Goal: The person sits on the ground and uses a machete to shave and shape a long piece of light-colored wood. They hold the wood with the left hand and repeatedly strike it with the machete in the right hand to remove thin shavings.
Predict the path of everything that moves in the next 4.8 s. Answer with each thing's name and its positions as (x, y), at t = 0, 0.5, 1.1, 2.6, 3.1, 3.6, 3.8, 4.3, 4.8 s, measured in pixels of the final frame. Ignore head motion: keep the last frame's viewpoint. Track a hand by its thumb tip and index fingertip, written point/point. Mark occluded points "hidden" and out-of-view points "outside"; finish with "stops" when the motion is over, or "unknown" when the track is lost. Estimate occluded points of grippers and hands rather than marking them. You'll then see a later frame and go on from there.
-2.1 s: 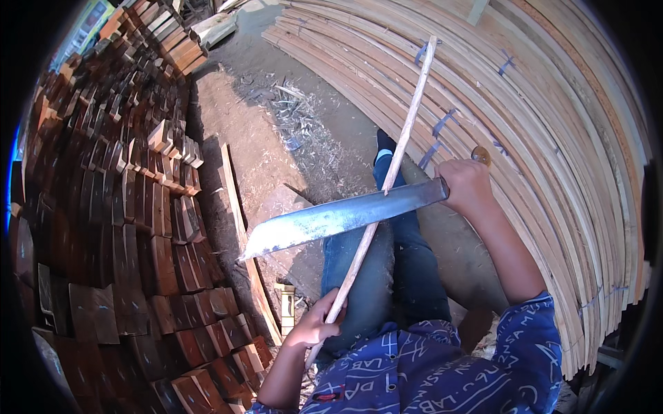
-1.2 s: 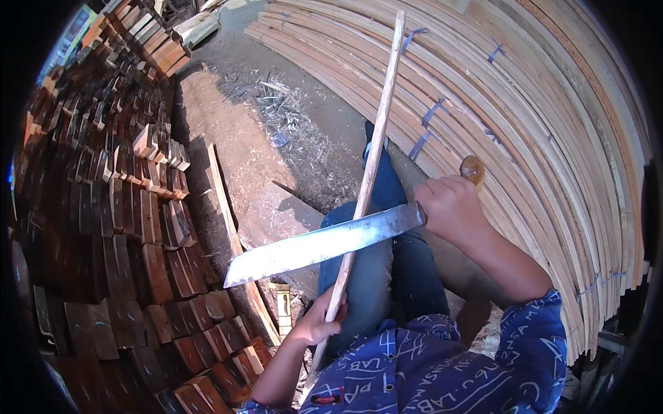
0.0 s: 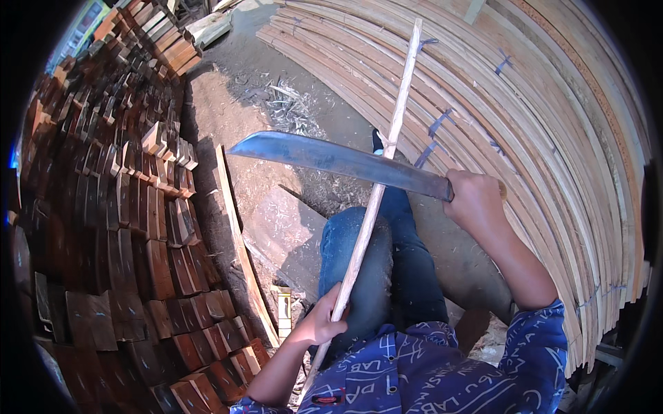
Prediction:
long light-colored piece of wood: (373, 205) (379, 207) (365, 205) (361, 222) (368, 237) (358, 231) (368, 228) (354, 222) (351, 217)
steel machete with wooden handle: (363, 166) (362, 183) (389, 157) (344, 231) (346, 226) (402, 147) (333, 250) (328, 241) (398, 132)
left hand: (345, 327)/(344, 302) (342, 325)/(352, 294) (328, 332)/(341, 308) (328, 345)/(336, 329) (329, 345)/(341, 328) (324, 348)/(336, 330) (328, 347)/(340, 329) (328, 348)/(334, 329) (326, 348)/(329, 331)
right hand: (447, 194)/(451, 191) (443, 201)/(449, 200) (443, 220)/(450, 216) (411, 217)/(415, 215) (421, 229)/(426, 226) (463, 205)/(467, 200) (409, 249)/(412, 246) (403, 241)/(406, 238) (448, 204)/(454, 199)

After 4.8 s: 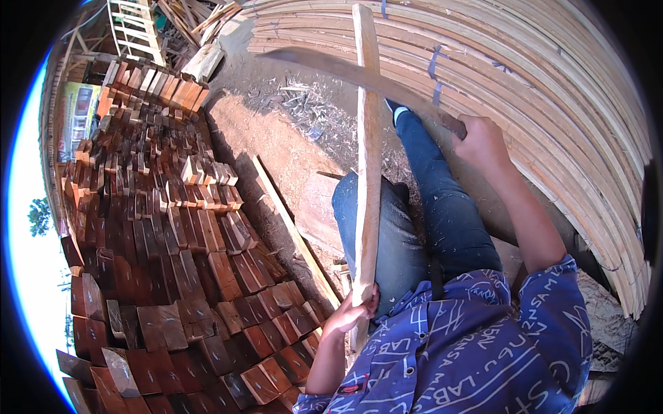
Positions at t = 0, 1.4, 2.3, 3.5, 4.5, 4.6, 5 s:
long light-colored piece of wood: (369, 178) (370, 184) (346, 153) (337, 147) (324, 143) stops
steel machete with wooden handle: (378, 85) (436, 124) (314, 159) (321, 167) (314, 145) (316, 138) (336, 199)
left hand: (369, 310)/(375, 293) (385, 263)/(346, 247) (364, 277)/(337, 273) (364, 273)/(340, 276) (359, 264)/(333, 268) stops
right hand: (455, 136)/(461, 129) (459, 219)/(471, 222) (398, 185)/(407, 180) (391, 136)/(391, 128) (385, 120)/(387, 113) (390, 116)/(392, 110) (381, 144)/(384, 139)

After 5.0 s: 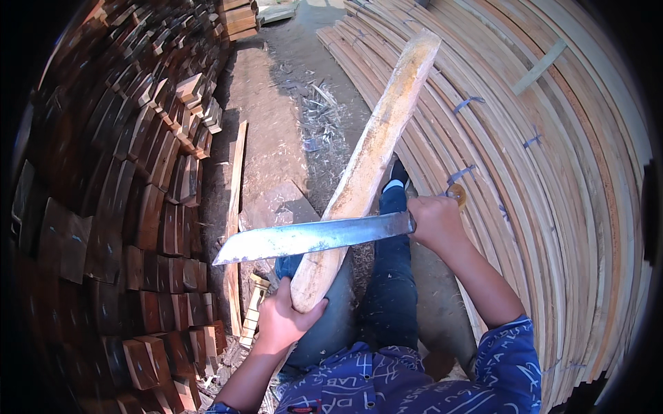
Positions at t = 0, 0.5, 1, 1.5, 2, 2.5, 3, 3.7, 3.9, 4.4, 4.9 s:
long light-colored piece of wood: (363, 176) (372, 176) (373, 173) (369, 173) (346, 158) (387, 205) (377, 204) (386, 200) (389, 204) stops
steel machete with wooden handle: (335, 234) (350, 180) (386, 130) (397, 118) (316, 213) (413, 163) (418, 199) (400, 180) (381, 199) (337, 256) (443, 164)
left hand: (324, 303)/(293, 291) (326, 299)/(296, 288) (326, 299)/(295, 288) (321, 300)/(291, 291) (307, 304)/(279, 290) (312, 330)/(284, 313) (303, 334)/(281, 319) (307, 334)/(282, 320) (309, 335)/(284, 321) (308, 333)/(286, 317) (312, 331)/(285, 314)
right hand: (409, 219)/(415, 217) (427, 203)/(431, 201) (445, 188)/(450, 187) (439, 182)/(444, 181) (357, 272)/(364, 269) (395, 260)/(404, 267) (397, 296)/(413, 299) (397, 278)/(407, 287) (408, 279)/(415, 282) (413, 253)/(419, 250) (458, 240)/(464, 244)

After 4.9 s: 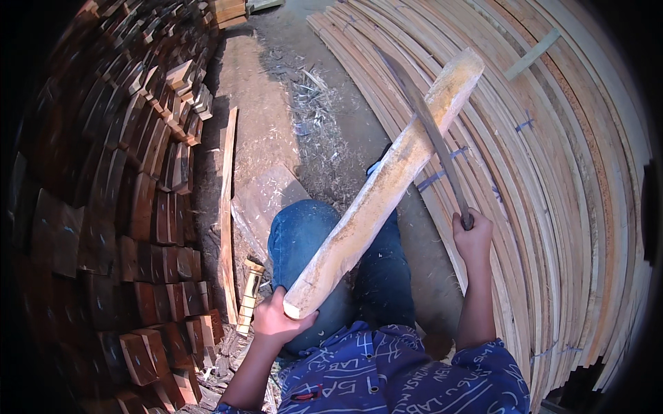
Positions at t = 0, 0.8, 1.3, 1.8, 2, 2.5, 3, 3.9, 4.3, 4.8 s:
steel machete with wooden handle: (438, 143) (376, 172) (387, 162) (388, 171) (368, 189) (364, 182) (329, 221) (375, 175) (380, 180) (369, 193)
right hand: (455, 217)/(460, 221) (377, 262)/(389, 265) (393, 246)/(402, 249) (396, 261)/(406, 264) (394, 268)/(401, 266) (391, 272)/(398, 268) (384, 284)/(393, 279) (397, 261)/(404, 257) (397, 264)/(406, 264) (397, 266)/(405, 266)

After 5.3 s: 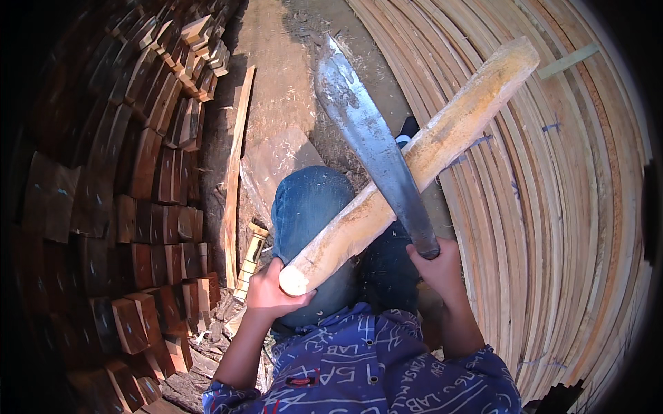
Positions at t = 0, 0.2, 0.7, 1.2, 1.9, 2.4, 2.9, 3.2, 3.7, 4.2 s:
steel machete with wooden handle: (384, 160) (440, 132) (442, 137) (416, 143) (363, 180) (370, 185) (369, 187) (404, 159) (378, 172) (424, 138)
right hand: (409, 247)/(414, 250) (417, 238)/(420, 240) (419, 239)/(422, 239) (417, 245)/(419, 242) (406, 254)/(410, 252) (410, 258)/(415, 258) (411, 259)/(414, 255) (414, 253)/(418, 252) (405, 262)/(411, 260) (416, 249)/(419, 249)

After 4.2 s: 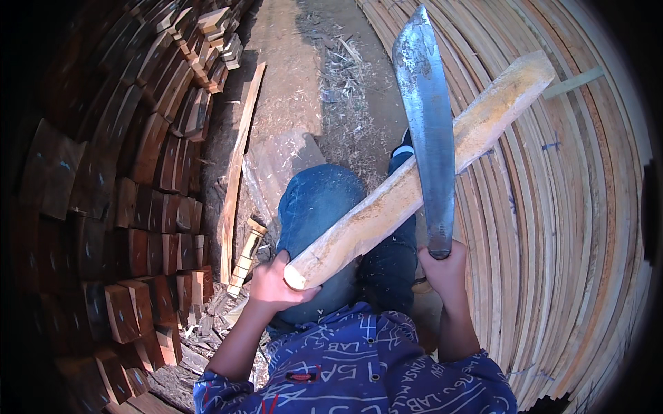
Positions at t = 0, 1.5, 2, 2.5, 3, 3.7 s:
steel machete with wooden handle: (433, 147) (416, 152) (400, 158) (376, 185) (363, 198) (374, 179)
right hand: (418, 253)/(420, 253) (415, 252)/(418, 252) (417, 251)/(420, 254) (411, 260)/(416, 258) (402, 266)/(405, 262) (401, 271)/(404, 268)

